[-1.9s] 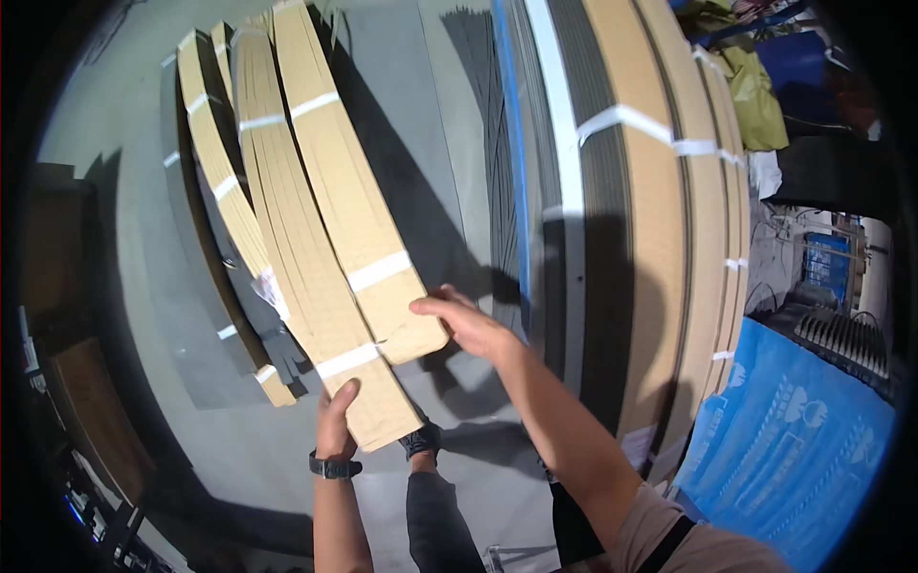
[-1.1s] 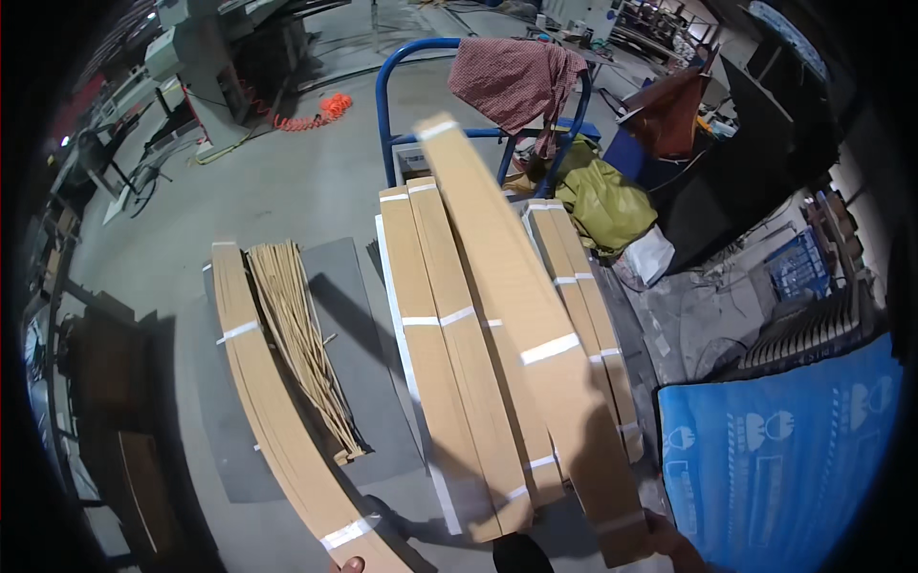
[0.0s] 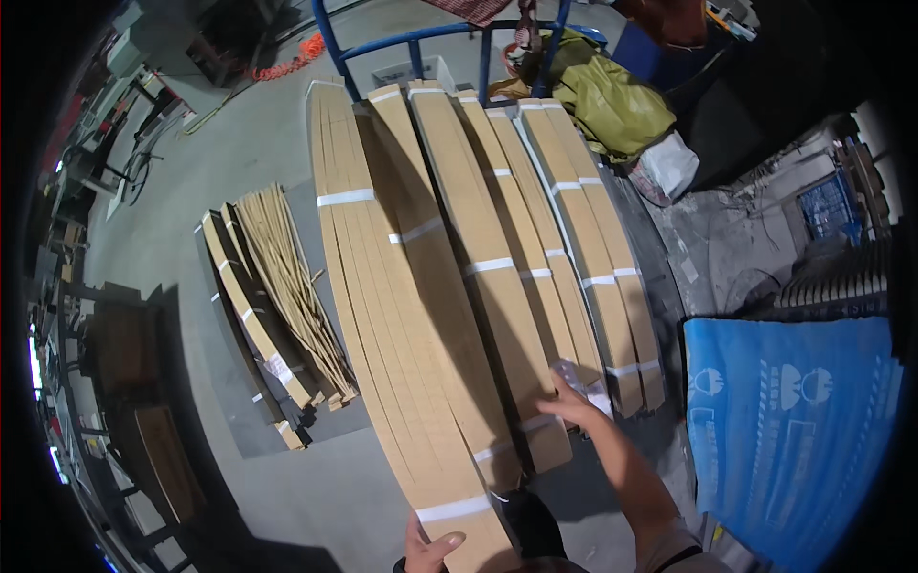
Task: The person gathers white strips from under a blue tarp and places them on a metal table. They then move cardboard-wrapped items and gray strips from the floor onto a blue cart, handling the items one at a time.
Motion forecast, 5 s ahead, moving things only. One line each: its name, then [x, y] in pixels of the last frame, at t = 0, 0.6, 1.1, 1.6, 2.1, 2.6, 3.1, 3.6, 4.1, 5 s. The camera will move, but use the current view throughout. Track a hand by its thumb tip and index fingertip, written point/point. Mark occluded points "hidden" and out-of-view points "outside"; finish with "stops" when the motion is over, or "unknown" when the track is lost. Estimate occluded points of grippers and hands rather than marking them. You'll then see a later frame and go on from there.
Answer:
tan strip bundle with white bands: [384, 315] [577, 263] [532, 266] [537, 259] [537, 253] [529, 249] [528, 261] [531, 252] stops
tan strip bundle with pink label: [250, 315] [250, 315] [250, 315] [250, 315] [250, 315] [250, 315] [250, 315] [250, 315] [250, 315] [259, 364]
left hand: [456, 536]/[444, 511] [521, 449]/[475, 414] [421, 374]/[413, 373] [426, 378]/[417, 370] [434, 377]/[421, 368] [434, 377]/[419, 367] [429, 381]/[416, 371] [451, 373]/[427, 368] [328, 386]/[296, 402] [253, 401]/[289, 388]
right hand: [542, 413]/[546, 380] [607, 383]/[608, 347] [570, 319]/[571, 313] [562, 315]/[561, 304] [541, 320]/[565, 288] [543, 293]/[555, 268] [549, 318]/[557, 292] [475, 338]/[487, 316] [328, 428]/[329, 416] [291, 446]/[311, 403]

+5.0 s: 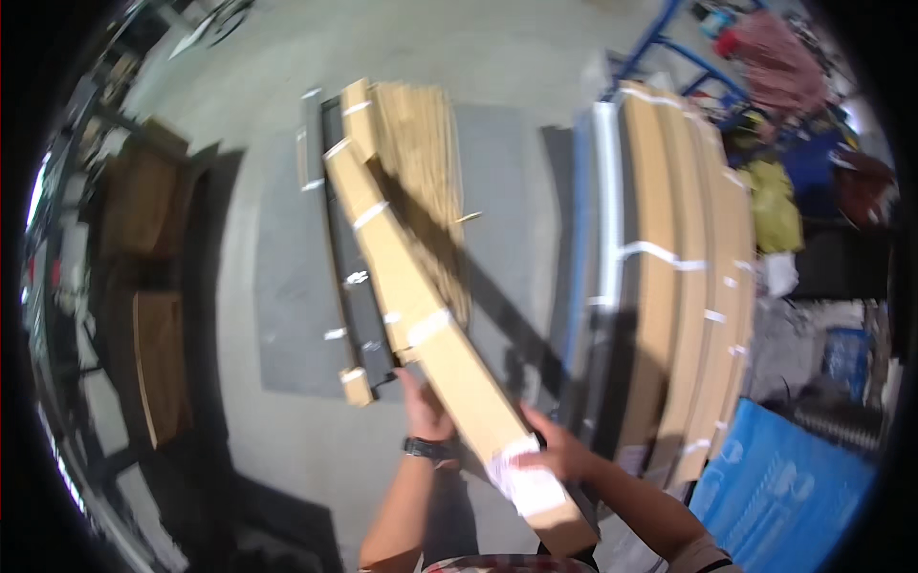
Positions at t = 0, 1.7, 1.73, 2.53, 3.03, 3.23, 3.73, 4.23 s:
tan strip bundle with pink label: [430, 327] [780, 422] [777, 421] [733, 339] [738, 327] [730, 321] stops
left hand: [396, 373]/[448, 364] [679, 411]/[667, 410] [680, 410]/[667, 409] [679, 412]/[674, 402] [680, 417]/[679, 399] [678, 418]/[680, 401] [690, 425]/[695, 400] [649, 368]/[631, 338]
right hand: [512, 464]/[521, 403] [728, 504]/[749, 494] [726, 504]/[746, 494] [698, 430]/[718, 410] [713, 393]/[729, 371] [707, 378]/[724, 358] [702, 375]/[720, 356] [699, 364]/[716, 355]

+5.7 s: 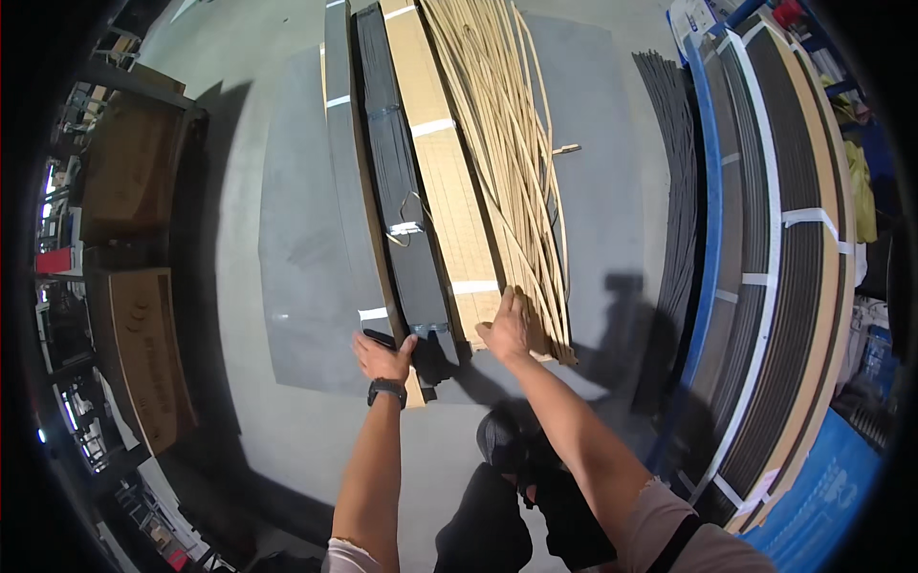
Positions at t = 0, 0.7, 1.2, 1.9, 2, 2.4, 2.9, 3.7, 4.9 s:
tan bundle with dark sides: [442, 172] [705, 215] hidden [831, 323] [828, 309] [855, 319] stops
slim tan bundle with gray side: [354, 201] [305, 283] hidden hidden hidden hidden hidden hidden [846, 302]
left hand: [407, 343]/[355, 336] [341, 525]/[334, 482] outside outside unknown
right hand: [475, 328]/[512, 290] outside/[675, 471] unknown

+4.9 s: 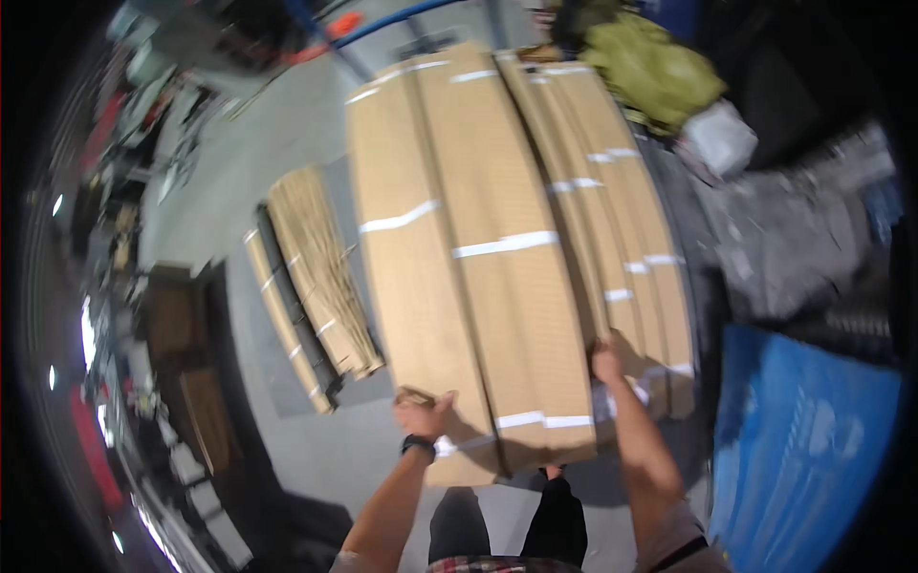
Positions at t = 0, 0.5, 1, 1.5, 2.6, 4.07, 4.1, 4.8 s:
narrow tan strip bundle: [283, 322] [283, 322] [283, 322] [283, 322] [314, 389] [615, 213] [618, 212] [578, 212]
left hand: [450, 399]/[399, 392] [484, 399]/[444, 381] [341, 429]/[336, 430] [353, 390]/[351, 392] [291, 422]/[304, 414] [507, 402]/[480, 346] [513, 402]/[488, 347] [492, 395]/[466, 339]
right hand: [593, 355]/[596, 342] [474, 393]/[485, 369] [375, 389]/[383, 386] [358, 385]/[375, 375] [353, 516]/[379, 493] [647, 358]/[650, 354] [646, 340]/[647, 337] [606, 308]/[636, 301]

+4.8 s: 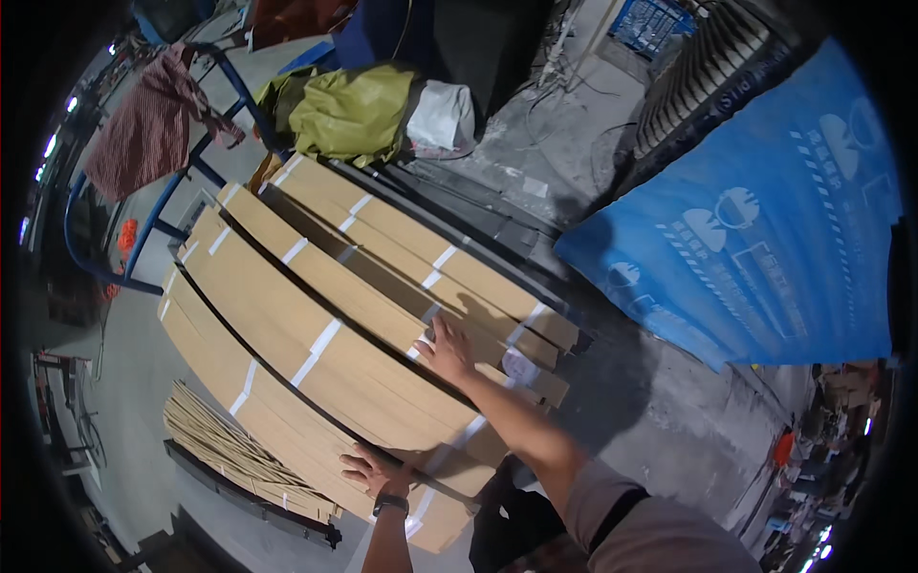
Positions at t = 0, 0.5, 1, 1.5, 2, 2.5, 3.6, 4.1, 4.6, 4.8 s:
white strip bundle with dark edges: hidden [479, 227] [516, 251] [580, 207] [672, 216] [731, 166] [624, 160] [601, 186] [599, 173] [583, 134]
left hand: [407, 467]/[350, 446] [429, 385]/[373, 388] [416, 400]/[361, 406] [419, 396]/[372, 401] [592, 232]/[613, 227] [713, 292]/[690, 286] [693, 277]/[649, 261] [717, 299]/[668, 276] [784, 306]/[720, 268] [829, 299]/[766, 257]
right hand: [416, 343]/[436, 317] [591, 379]/[602, 368] [559, 347]/[562, 330] [627, 296]/[620, 259] [763, 242]/[733, 230] [757, 313]/[730, 291] [693, 290]/[655, 309] [693, 290]/[650, 305] [717, 285]/[663, 294] [740, 272]/[679, 275]

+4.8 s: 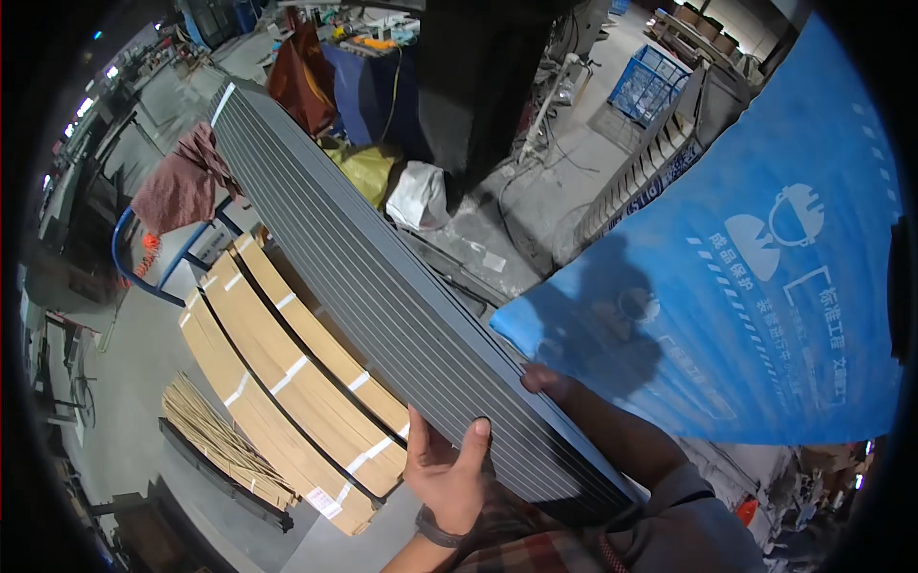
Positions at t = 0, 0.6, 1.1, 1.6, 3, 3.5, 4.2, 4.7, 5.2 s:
white strip bundle with dark edges: [387, 301] [324, 291] [299, 282] [376, 282] [358, 328] stops
gray strip bundle: hidden hidden hidden hidden [409, 322] [409, 322] [414, 298] [381, 313] [382, 324]
left hand: [482, 423]/[427, 388] [418, 390]/[408, 355] [444, 392]/[400, 367] [465, 390]/[436, 378] [425, 366]/[393, 362] unknown
right hand: [515, 383]/[483, 375] [482, 420]/[463, 339] [467, 389]/[447, 333] [486, 403]/[476, 368] [459, 348]/[460, 344] [456, 360]/[457, 351] [491, 368]/[495, 349] [451, 370]/[444, 356] [424, 330]/[430, 330]

